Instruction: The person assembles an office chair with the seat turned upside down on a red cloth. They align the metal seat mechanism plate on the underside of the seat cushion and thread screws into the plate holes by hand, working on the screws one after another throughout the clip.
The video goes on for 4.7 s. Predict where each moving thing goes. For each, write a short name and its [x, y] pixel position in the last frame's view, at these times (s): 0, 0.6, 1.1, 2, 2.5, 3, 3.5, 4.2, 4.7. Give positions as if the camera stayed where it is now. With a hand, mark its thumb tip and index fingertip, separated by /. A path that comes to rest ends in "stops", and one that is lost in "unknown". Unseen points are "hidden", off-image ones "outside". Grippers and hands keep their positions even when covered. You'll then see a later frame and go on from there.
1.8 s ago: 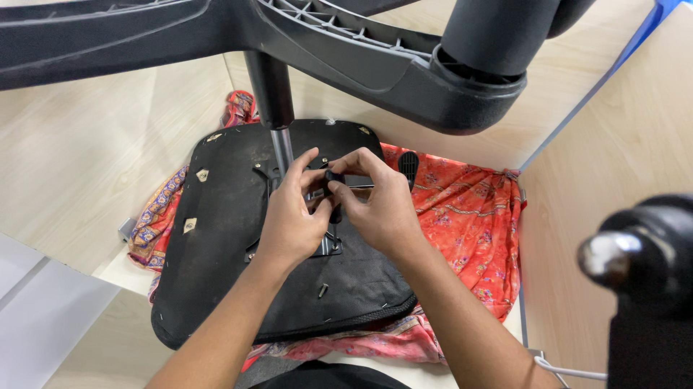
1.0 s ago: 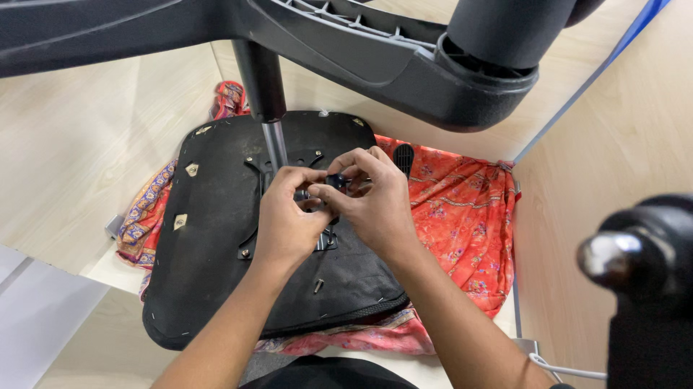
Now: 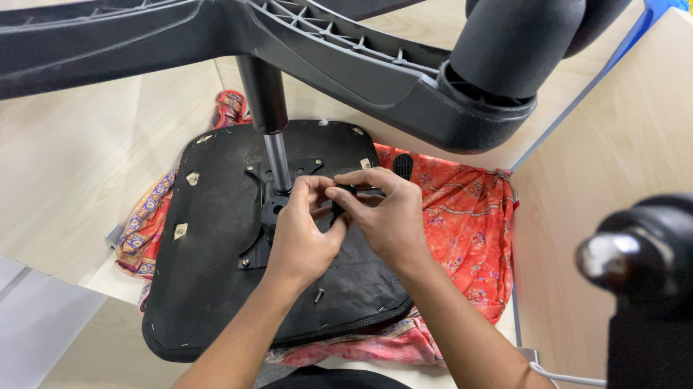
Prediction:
left hand: [348, 211]/[330, 183] [340, 204]/[332, 174] [337, 204]/[327, 171] [335, 205]/[328, 165] [336, 206]/[322, 163] [340, 210]/[331, 178] [340, 204]/[325, 175] [338, 207]/[333, 179] [340, 207]/[328, 181]
right hand: [332, 191]/[338, 180] [331, 194]/[337, 177] [329, 193]/[331, 173] [331, 191]/[338, 175] [329, 192]/[332, 176] [328, 192]/[328, 175] [331, 195]/[331, 166] [323, 188]/[337, 173] [336, 195]/[328, 178]

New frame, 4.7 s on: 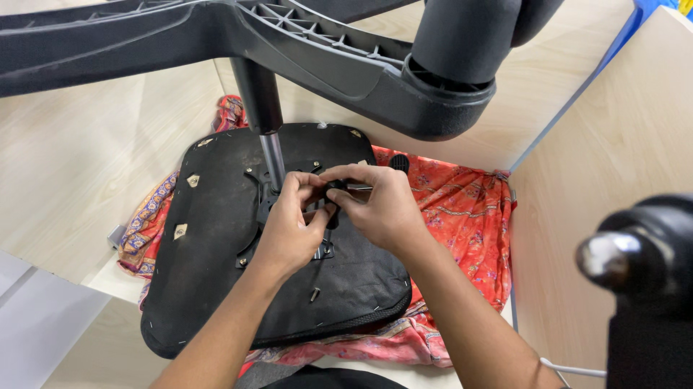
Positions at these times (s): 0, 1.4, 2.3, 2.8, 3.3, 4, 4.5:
left hand: [335, 207]/[322, 182] [334, 203]/[331, 166] [330, 210]/[323, 179] [332, 211]/[323, 176] [333, 203]/[322, 159] [330, 200]/[325, 173] [334, 206]/[327, 173]
right hand: [329, 195]/[322, 178] [324, 186]/[331, 173] [315, 192]/[331, 183] [321, 187]/[334, 181] [327, 181]/[333, 173] [321, 195]/[322, 165] [324, 187]/[331, 177]

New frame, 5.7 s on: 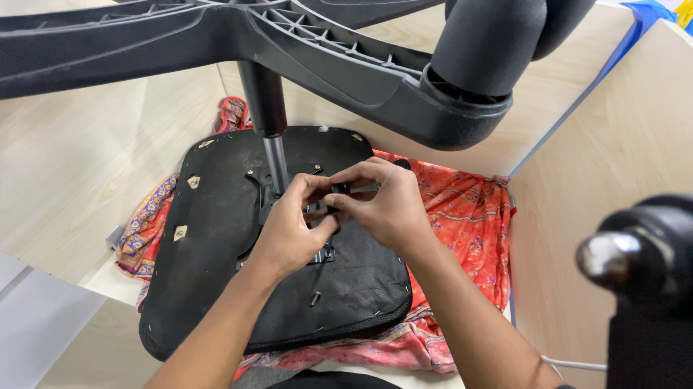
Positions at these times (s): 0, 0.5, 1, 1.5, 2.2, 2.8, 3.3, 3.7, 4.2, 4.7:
left hand: [339, 212]/[334, 185] [335, 204]/[327, 177] [335, 210]/[330, 169] [327, 205]/[315, 178] [340, 219]/[327, 190] [350, 219]/[340, 187] [348, 217]/[338, 184] [338, 213]/[323, 167] [342, 213]/[325, 175] [335, 207]/[323, 170]
right hand: [331, 200]/[335, 183] [329, 195]/[330, 175] [327, 188]/[327, 177] [327, 194]/[319, 169] [321, 207]/[333, 189] [333, 204]/[346, 188] [329, 205]/[338, 188] [336, 202]/[331, 182] [329, 201]/[323, 183] [332, 196]/[325, 171]

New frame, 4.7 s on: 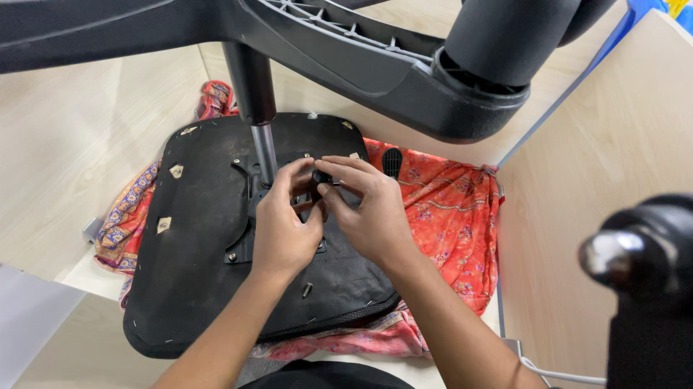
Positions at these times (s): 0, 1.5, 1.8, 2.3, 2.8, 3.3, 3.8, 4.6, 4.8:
black-handled screwdriver: [323, 203] [324, 213] [319, 206] [318, 201] [324, 206] [328, 211] [321, 210] [227, 213] [221, 221]
left hand: [326, 201]/[313, 162] [327, 208]/[322, 173] [323, 202]/[305, 162] [327, 199]/[310, 167] [332, 205]/[321, 170] [329, 210]/[327, 175] [321, 205]/[318, 173] [224, 205]/[219, 169] [219, 210]/[213, 178]
right hand: [323, 190]/[316, 164] [315, 195]/[330, 181] [320, 194]/[316, 170] [321, 186]/[322, 168] [322, 190]/[336, 177] [316, 193]/[341, 183] [305, 186]/[329, 177] [226, 199]/[211, 167] [219, 207]/[205, 178]

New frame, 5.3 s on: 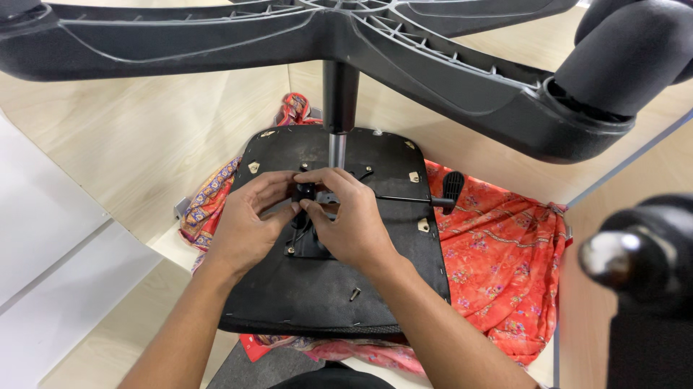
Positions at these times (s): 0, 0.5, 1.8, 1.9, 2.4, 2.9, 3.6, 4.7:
black-handled screwdriver: [301, 214] [303, 217] [299, 217] [298, 216] [297, 213] [298, 216] [286, 217] [290, 212]
left hand: [300, 208]/[301, 176] [279, 226]/[282, 200] [287, 252]/[285, 244] [287, 252]/[286, 245] [297, 251]/[292, 238] [293, 210]/[290, 182] [296, 210]/[276, 187] [290, 196]/[273, 173]
right hand: [303, 203]/[297, 176] [304, 205]/[299, 181] [300, 205]/[296, 179] [299, 205]/[293, 179] [294, 202]/[290, 176] [292, 202]/[295, 178] [277, 194]/[281, 179] [284, 186]/[281, 167]

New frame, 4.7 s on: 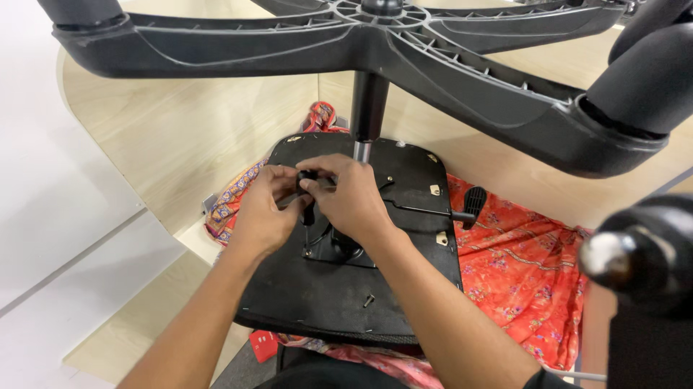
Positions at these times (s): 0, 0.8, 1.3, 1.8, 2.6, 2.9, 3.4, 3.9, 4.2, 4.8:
left hand: [308, 195]/[295, 172] [317, 206]/[306, 181] [311, 202]/[301, 183] [298, 199]/[280, 178] [306, 196]/[298, 176] [313, 199]/[300, 176] [317, 200]/[301, 173] [310, 201]/[303, 178] [304, 196]/[296, 172] [299, 198]/[288, 176]
right hand: [304, 185]/[303, 167] [302, 193]/[310, 174] [299, 188]/[305, 173] [278, 191]/[279, 172] [297, 184]/[301, 167] [302, 191]/[306, 169] [303, 186]/[304, 174] [312, 184]/[310, 165] [303, 189]/[296, 164] [288, 184]/[282, 168]

